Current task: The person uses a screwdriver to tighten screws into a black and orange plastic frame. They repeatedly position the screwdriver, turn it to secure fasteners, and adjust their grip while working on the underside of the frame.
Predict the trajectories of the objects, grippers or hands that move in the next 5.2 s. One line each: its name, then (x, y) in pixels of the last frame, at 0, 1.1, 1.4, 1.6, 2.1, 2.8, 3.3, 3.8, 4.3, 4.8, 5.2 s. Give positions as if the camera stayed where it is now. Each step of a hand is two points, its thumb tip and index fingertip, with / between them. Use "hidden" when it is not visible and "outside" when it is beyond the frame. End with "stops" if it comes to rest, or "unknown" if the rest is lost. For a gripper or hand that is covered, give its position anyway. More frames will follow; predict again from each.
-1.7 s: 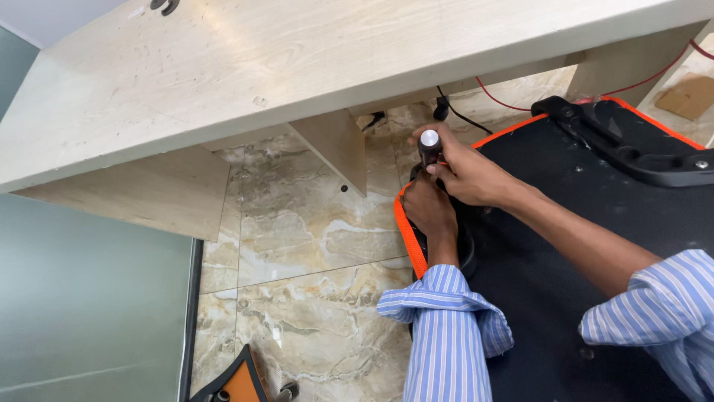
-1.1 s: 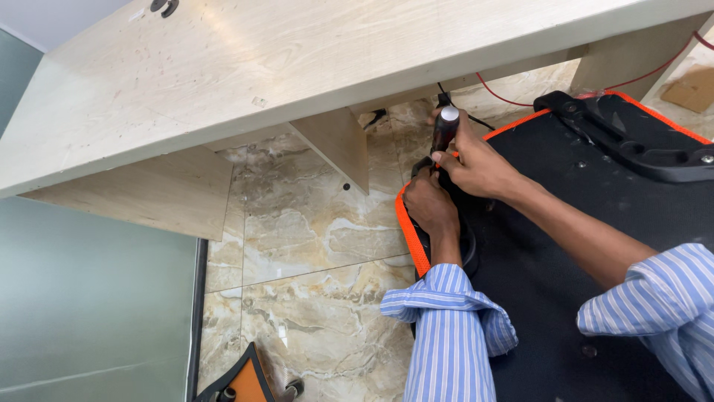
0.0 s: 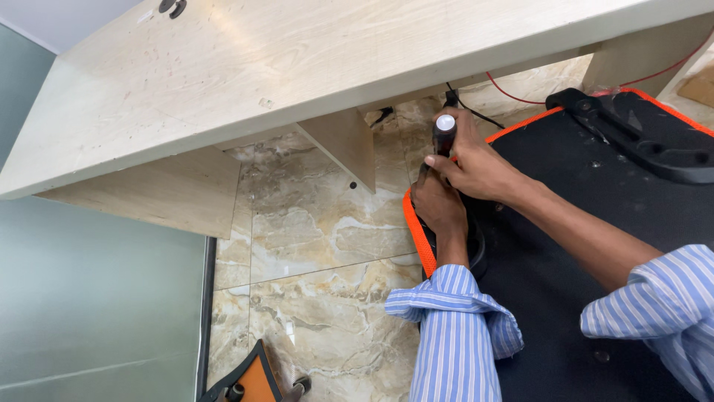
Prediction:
large red and black screwdriver: (443, 140) (439, 138) (440, 135) (452, 131) (442, 135) (444, 136) (434, 142) (435, 139) (435, 145) (432, 130) (433, 135)
right hand: (425, 157)/(439, 113) (421, 162)/(426, 120) (428, 157)/(447, 129) (437, 150)/(458, 117) (432, 156)/(451, 129) (429, 156)/(444, 121) (428, 158)/(428, 121) (433, 156)/(436, 127) (423, 162)/(423, 121) (429, 147)/(433, 108) (429, 153)/(439, 133)

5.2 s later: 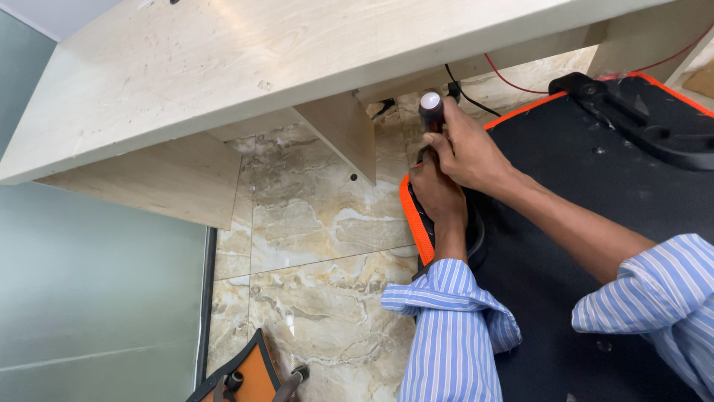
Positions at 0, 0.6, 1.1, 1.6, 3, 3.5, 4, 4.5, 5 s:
large red and black screwdriver: (432, 118) (472, 123) (497, 138) (583, 67) (503, 76) (514, 82) (493, 82) (502, 81) (465, 96)
left hand: (449, 150)/(441, 151) (453, 160)/(448, 150) (490, 152)/(484, 143) (507, 123)/(500, 129) (495, 126)/(487, 128) (477, 134)/(481, 126) (470, 141)/(475, 132) (472, 138)/(473, 128) (466, 138)/(464, 134)
right hand: (428, 136)/(438, 116) (456, 138)/(468, 109) (483, 154)/(500, 126) (555, 79)/(573, 24) (487, 110)/(497, 75) (486, 112)/(507, 43) (492, 96)/(496, 25) (475, 102)/(523, 32) (459, 113)/(463, 48)

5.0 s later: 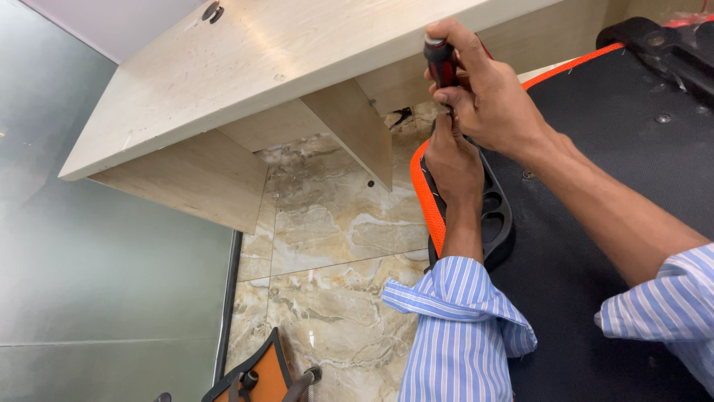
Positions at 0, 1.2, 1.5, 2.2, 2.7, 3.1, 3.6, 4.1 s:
large red and black screwdriver: (443, 71) (437, 70) (435, 80) (453, 67) (460, 45) (442, 62) (438, 60) (435, 68)
right hand: (442, 89)/(434, 28) (432, 93)/(426, 29) (435, 106)/(415, 51) (450, 94)/(446, 27) (460, 66)/outside (438, 90)/(432, 21) (438, 88)/(443, 22) (437, 100)/(413, 29)

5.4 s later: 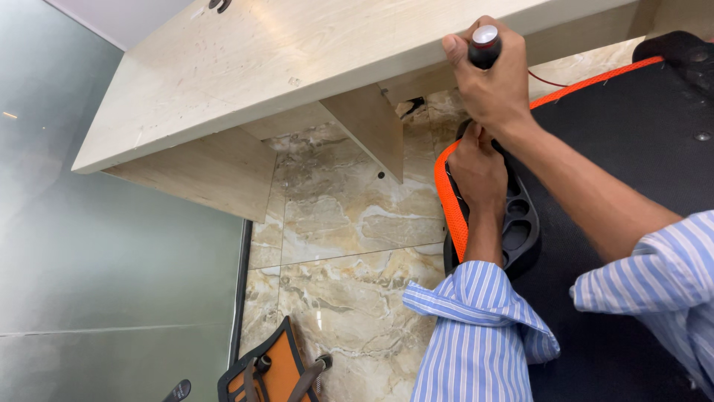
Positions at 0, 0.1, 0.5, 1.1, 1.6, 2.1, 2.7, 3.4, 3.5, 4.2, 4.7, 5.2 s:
large red and black screwdriver: (483, 58) (479, 54) (495, 75) (491, 48) (500, 71) (486, 57) (491, 80) (479, 63) (491, 55) (517, 79) (602, 129) (649, 167)
left hand: (484, 126)/(486, 121) (488, 127)/(486, 123) (483, 133)/(496, 122) (499, 132)/(496, 122) (489, 128)/(497, 122) (485, 133)/(488, 118) (482, 133)/(494, 128) (482, 129)/(486, 123) (484, 132)/(487, 120) (484, 132)/(491, 119) (507, 125)/(501, 126) (556, 119)/(539, 118)
right hand: (438, 37)/(463, 63) (446, 32)/(466, 48) (464, 69)/(452, 55) (460, 22)/(478, 37) (481, 50)/(458, 53) (445, 39)/(464, 61) (477, 51)/(452, 54) (433, 58)/(467, 90) (449, 34)/(472, 79) (479, 93)/(485, 106) (550, 131)/(562, 125) (599, 168)/(617, 148)

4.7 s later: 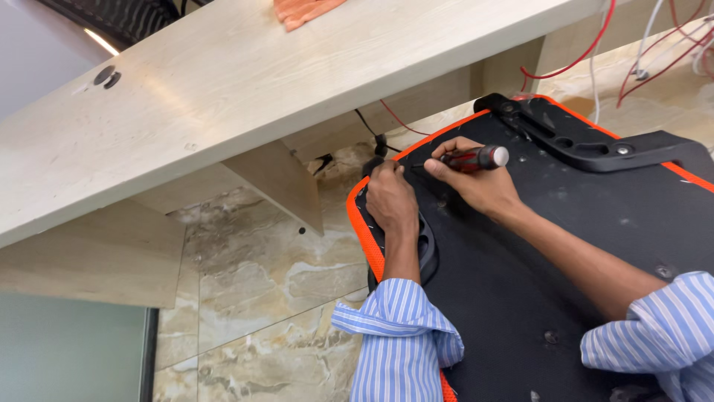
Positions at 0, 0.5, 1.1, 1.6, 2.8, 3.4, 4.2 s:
large red and black screwdriver: (466, 161) (505, 186) (542, 183) (561, 178) (546, 174) (517, 175) (512, 176)
left hand: (400, 166)/(395, 167) (436, 157)/(424, 157) (471, 147)/(467, 144) (500, 161)/(472, 143) (489, 236)/(453, 220) (468, 264)/(438, 249) (456, 267)/(434, 255)
right hand: (430, 167)/(438, 161) (473, 192)/(481, 175) (509, 185)/(520, 165) (528, 179)/(542, 160) (504, 178)/(522, 168) (480, 190)/(534, 152) (490, 185)/(523, 143)

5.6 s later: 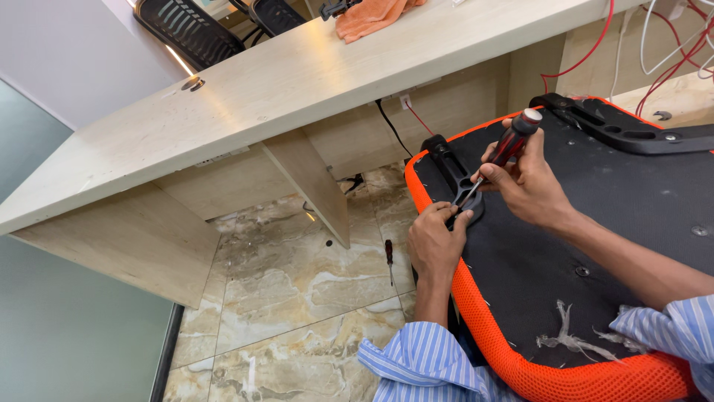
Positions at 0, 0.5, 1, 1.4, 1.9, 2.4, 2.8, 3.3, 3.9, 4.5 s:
large red and black screwdriver: (503, 151) (519, 147) (514, 150) (495, 149) (438, 150) (446, 154) (459, 133) (455, 146) (473, 145) (527, 174)
left hand: (469, 214)/(453, 210) (468, 211)/(455, 212) (459, 210)/(452, 209) (457, 210)/(449, 207) (447, 197)/(449, 199) (463, 199)/(456, 198) (458, 204)/(456, 202) (461, 202)/(457, 207) (458, 208)/(454, 208) (463, 213)/(460, 206)
right hand: (486, 168)/(504, 128) (500, 166)/(520, 121) (496, 165)/(516, 122) (477, 172)/(490, 128) (429, 181)/(440, 128) (422, 137)/(408, 139) (423, 111)/(440, 118) (429, 119)/(427, 133) (445, 129)/(454, 134) (518, 153)/(513, 145)

